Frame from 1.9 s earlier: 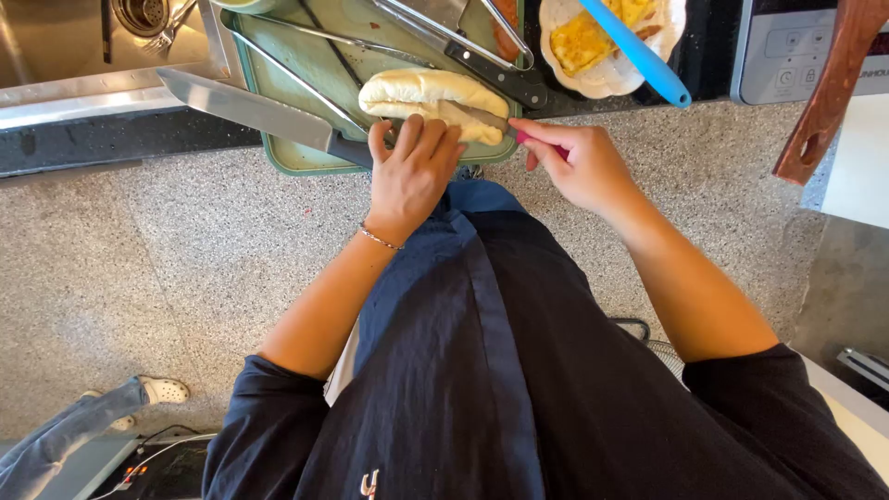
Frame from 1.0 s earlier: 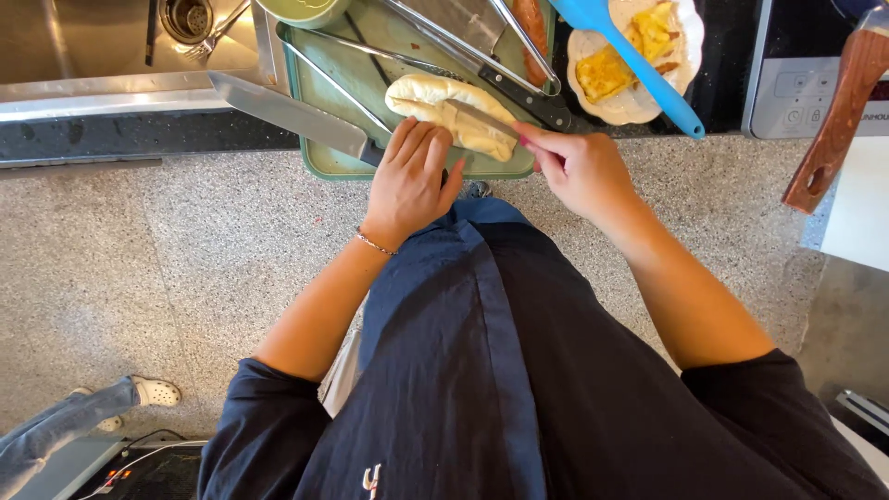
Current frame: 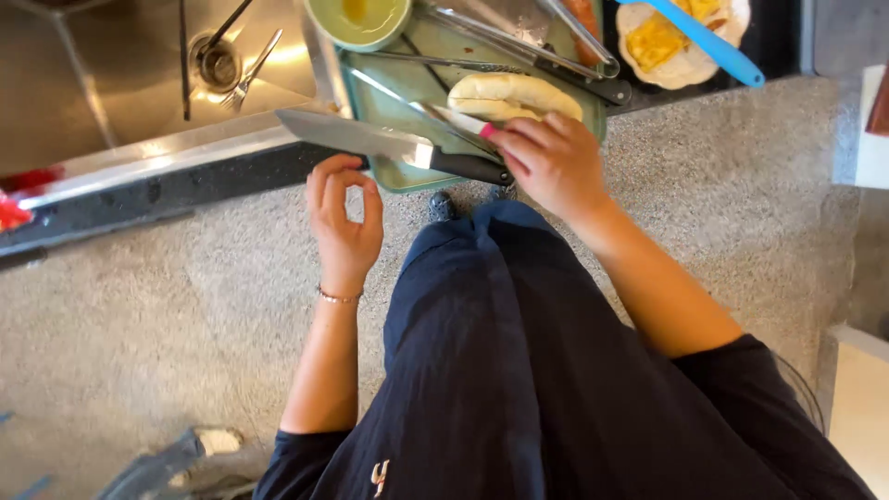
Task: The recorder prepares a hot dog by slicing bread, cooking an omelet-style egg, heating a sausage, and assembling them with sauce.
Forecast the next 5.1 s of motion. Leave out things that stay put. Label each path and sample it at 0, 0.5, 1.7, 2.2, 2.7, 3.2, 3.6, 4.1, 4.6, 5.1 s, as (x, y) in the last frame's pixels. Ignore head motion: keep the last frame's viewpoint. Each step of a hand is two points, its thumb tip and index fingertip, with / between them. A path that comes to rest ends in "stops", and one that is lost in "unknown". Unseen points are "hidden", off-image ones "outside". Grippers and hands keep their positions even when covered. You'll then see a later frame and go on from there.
blue silicone spatula: (683, 24) (670, 6) outside outside outside outside outside outside outside outside
frying pan with wooden handle: (879, 100) (879, 100) outside outside outside outside outside outside outside outside
left hand: (366, 184)/(360, 178) (467, 203)/(463, 192) outside/(876, 83) outside outside/(843, 110) outside/(864, 110) (887, 90)/(844, 109) outside/(862, 106) outside/(885, 121) outside
right hand: (501, 147)/(495, 138) (715, 60)/(734, 29) outside outside outside outside outside outside outside outside

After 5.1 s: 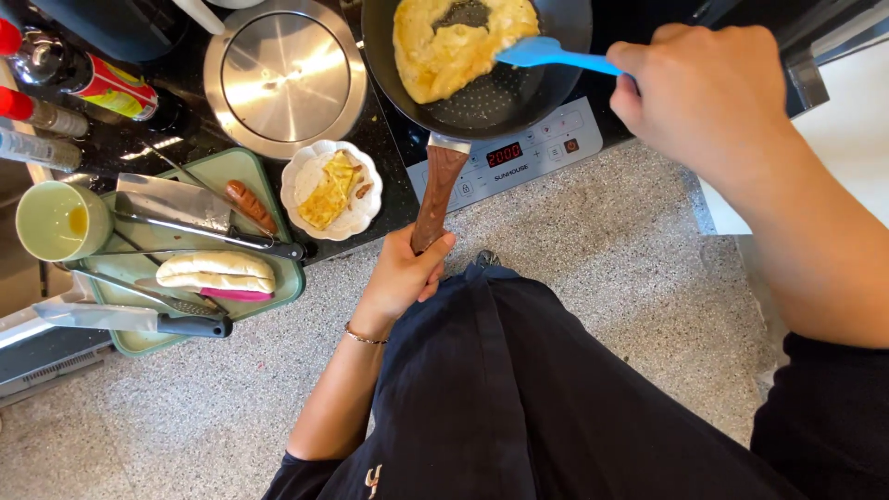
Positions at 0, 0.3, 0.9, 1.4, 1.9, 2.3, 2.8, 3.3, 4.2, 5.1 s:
blue silicone spatula: (574, 58) (580, 74) (572, 90) (585, 74) (590, 63) (529, 34) (519, 32) (494, 56) (516, 22) (574, 60)
frying pan with wooden handle: (474, 65) (469, 70) (478, 77) (496, 85) (495, 83) (500, 87) (499, 91) (490, 89) (494, 78) (483, 78)
large yellow omelet: (458, 46) (457, 51) (442, 56) (459, 61) (453, 56) (450, 54) (458, 57) (471, 79) (471, 33) (474, 57)
left hand: (453, 238)/(446, 248) (444, 241)/(441, 251) (444, 249)/(439, 257) (452, 255)/(451, 261) (449, 255)/(447, 261) (449, 258)/(450, 264) (447, 262)/(448, 268) (446, 253)/(441, 262) (452, 248)/(451, 253) (451, 243)/(446, 251)
right hand: (626, 80)/(631, 66) (636, 89)/(630, 67) (636, 94)/(626, 77) (637, 83)/(632, 68) (650, 75)/(640, 58) (592, 54)/(589, 40) (569, 48)/(567, 35) (539, 73)/(537, 50) (589, 52)/(584, 38) unknown

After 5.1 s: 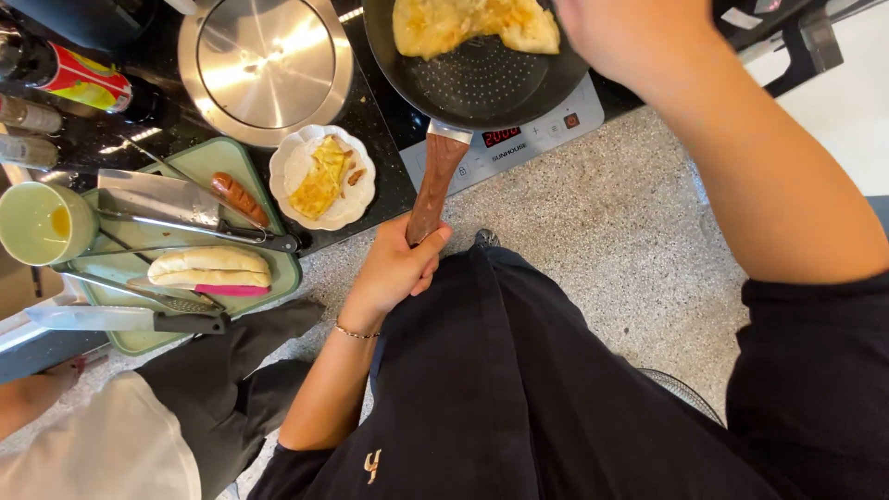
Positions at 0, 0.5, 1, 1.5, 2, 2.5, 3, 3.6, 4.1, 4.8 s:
blue silicone spatula: (572, 33) (602, 52) (587, 54) (547, 85) (514, 53) (581, 40) outside (559, 65) (543, 52) (568, 73)
frying pan with wooden handle: (475, 56) (473, 47) (473, 44) (470, 24) (466, 38) (473, 39) (484, 53) (481, 49) (472, 55) (338, 251)
large yellow omelet: (465, 34) (467, 47) (453, 37) (448, 9) (449, 3) outside outside (476, 45) (452, 55) (447, 63)
left hand: (448, 233)/(443, 242) (452, 223)/(450, 231) (454, 216)/(452, 223) (461, 214)/(455, 224) (460, 226)/(457, 234) (457, 235)/(455, 243) (463, 240)/(461, 246) (457, 236)/(458, 242) (458, 231)/(457, 237) (419, 208)/(407, 201)

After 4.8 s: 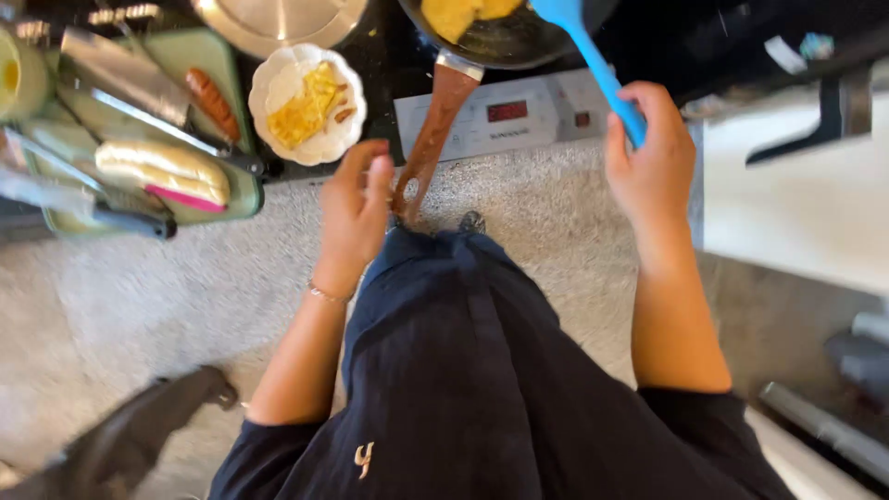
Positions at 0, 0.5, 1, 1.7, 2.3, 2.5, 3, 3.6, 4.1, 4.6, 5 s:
white bread roll: (164, 171) (164, 171) (164, 171) (157, 171) (150, 166) (153, 163) (154, 165) (145, 162) (152, 163) (151, 164) (164, 164)
blue silicone spatula: (590, 58) (382, 132) (190, 199) (130, 159) (94, 163) (49, 160) (86, 160) (157, 169) (177, 170) (186, 173) (188, 176)
left hand: (393, 160)/(385, 150) (226, 257)/(216, 250) (133, 216)/(122, 200) (143, 198)/(129, 170) (103, 162)/(86, 138) (111, 166)/(95, 144) (103, 160)/(91, 142) (110, 172)/(96, 157) (119, 177)/(109, 160) (115, 181)/(108, 171) (138, 183)/(133, 165)
right hand: (622, 117)/(633, 102) (665, 144)/(650, 155) (247, 236)/(234, 217) (167, 167)/(161, 152) (142, 189)/(116, 154) (93, 201)/(91, 184) (125, 176)/(117, 146) (200, 200)/(188, 180) (212, 207)/(202, 185) (216, 207)/(211, 188) (234, 212)/(212, 188)

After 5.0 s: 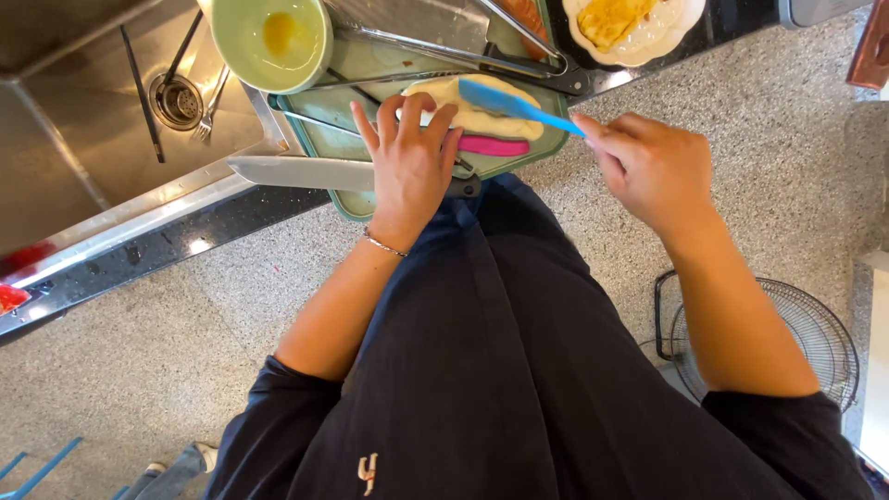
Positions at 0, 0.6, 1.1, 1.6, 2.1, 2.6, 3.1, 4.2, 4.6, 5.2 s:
white bread roll: (472, 108) (471, 110) (465, 113) (465, 116) (472, 112) (486, 113) (477, 117) (502, 117) stops
blue silicone spatula: (529, 111) (532, 112) (503, 97) (548, 109) (539, 73) (496, 85) (542, 99) (465, 114) (465, 104) (486, 104)
left hand: (460, 136)/(455, 116) (453, 149)/(452, 117) (454, 153)/(433, 116) (418, 122)/(417, 98) (442, 109)/(429, 95) (442, 101)/(427, 99) (437, 123)/(429, 99) (459, 138)/(441, 116) (456, 129)/(440, 113) (457, 125)/(442, 108)
right hand: (595, 141)/(574, 116) (588, 127)/(573, 112) (572, 115)/(552, 96) (588, 135)/(587, 111) (512, 137)/(502, 135) (480, 143)/(487, 132) (511, 157)/(520, 140) (479, 155)/(486, 132) (484, 152)/(496, 134) (486, 152)/(495, 136)

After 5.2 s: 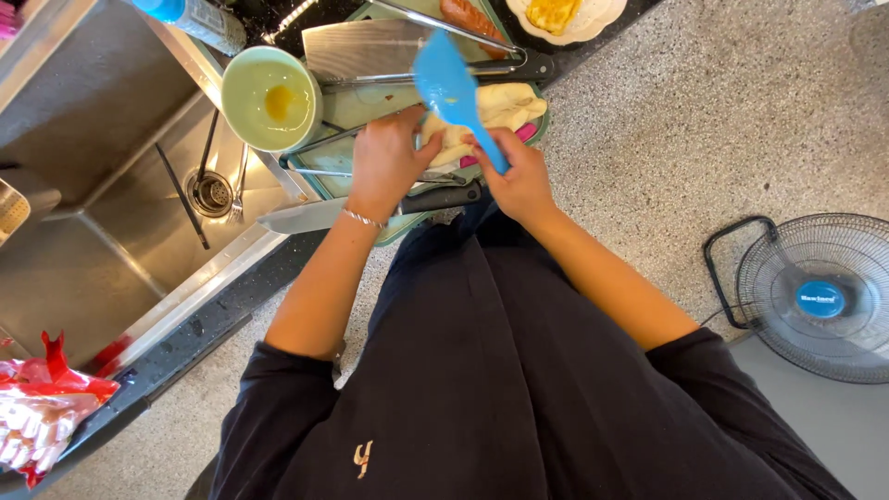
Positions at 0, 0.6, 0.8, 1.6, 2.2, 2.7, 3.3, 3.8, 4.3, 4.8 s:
white bread roll: (482, 118) (487, 114) (488, 114) (481, 131) (471, 127) (471, 127) (461, 142) (461, 140) (455, 141) (462, 116)
blue silicone spatula: (464, 111) (535, 38) (534, 42) (519, 55) (538, 45) (402, 74) (410, 69) stops
left hand: (441, 134)/(424, 125) (486, 121)/(474, 101) (480, 116)/(474, 89) (495, 102)/(486, 92) (329, 123)/(336, 128) (297, 214)/(301, 208) (478, 185)/(440, 151) (466, 193)/(438, 155) (471, 193)/(440, 161) (440, 132)/(429, 107)
right hand: (474, 152)/(478, 135) (513, 106)/(538, 92) (516, 112)/(538, 98) (519, 110)/(532, 90) (571, 96)/(577, 73) (461, 48)/(441, 46) (444, 125)/(438, 118) (442, 131)/(422, 123) (415, 119)/(427, 117) (468, 162)/(456, 139)

